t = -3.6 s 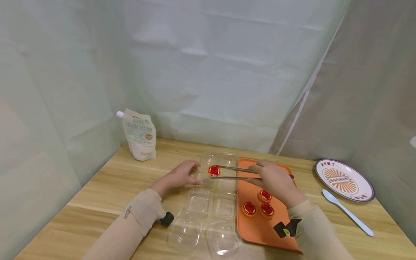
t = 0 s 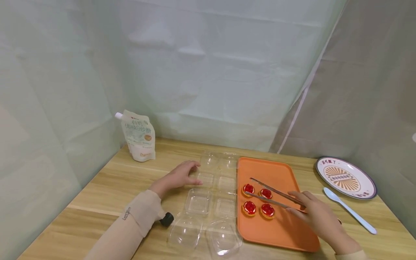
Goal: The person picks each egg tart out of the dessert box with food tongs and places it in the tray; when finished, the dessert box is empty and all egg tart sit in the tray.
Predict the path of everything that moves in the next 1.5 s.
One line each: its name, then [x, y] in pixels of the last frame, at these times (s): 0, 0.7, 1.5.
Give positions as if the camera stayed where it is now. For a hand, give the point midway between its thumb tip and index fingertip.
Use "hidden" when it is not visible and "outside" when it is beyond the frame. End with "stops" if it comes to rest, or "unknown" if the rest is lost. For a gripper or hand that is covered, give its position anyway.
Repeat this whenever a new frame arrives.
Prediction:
metal food tongs: [292, 204] [298, 195] [322, 198]
right hand: [281, 203] [295, 200] [319, 203]

